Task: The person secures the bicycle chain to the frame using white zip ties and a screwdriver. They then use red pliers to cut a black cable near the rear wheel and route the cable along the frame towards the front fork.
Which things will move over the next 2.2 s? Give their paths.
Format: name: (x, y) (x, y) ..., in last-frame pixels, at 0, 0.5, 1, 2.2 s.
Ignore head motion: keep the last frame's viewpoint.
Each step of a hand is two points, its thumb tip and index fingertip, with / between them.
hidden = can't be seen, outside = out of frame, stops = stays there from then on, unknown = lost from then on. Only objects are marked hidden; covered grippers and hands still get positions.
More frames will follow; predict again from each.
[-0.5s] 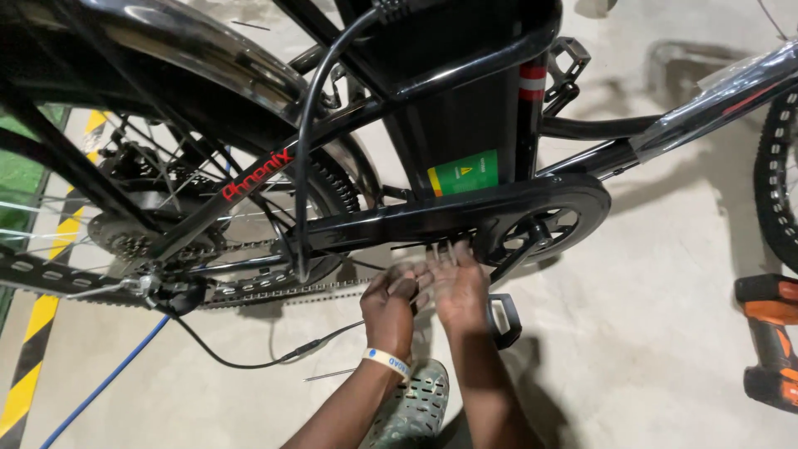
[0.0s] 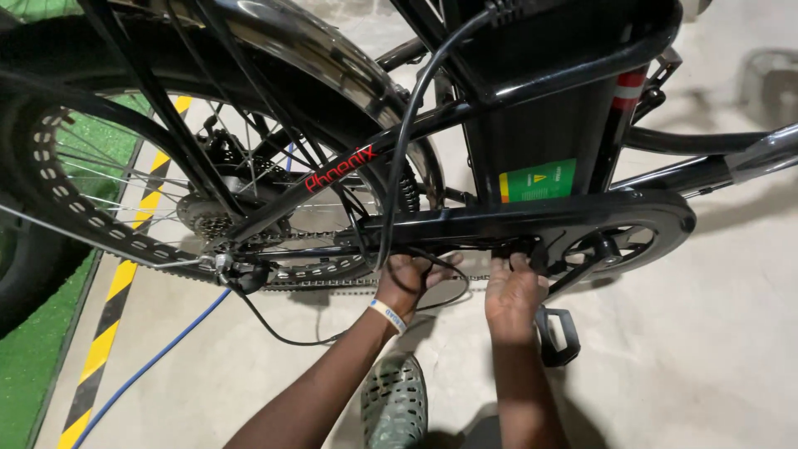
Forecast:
thin black cable with inline connector: (339, 335) (335, 304) (325, 324) (356, 305)
left hand: (436, 259)/(440, 244) (432, 241)/(432, 223) (430, 229)/(432, 231) (311, 234)/(319, 234)
right hand: (514, 253)/(533, 250) (483, 236)/(493, 230) (496, 241)/(507, 232) (463, 234)/(472, 231)

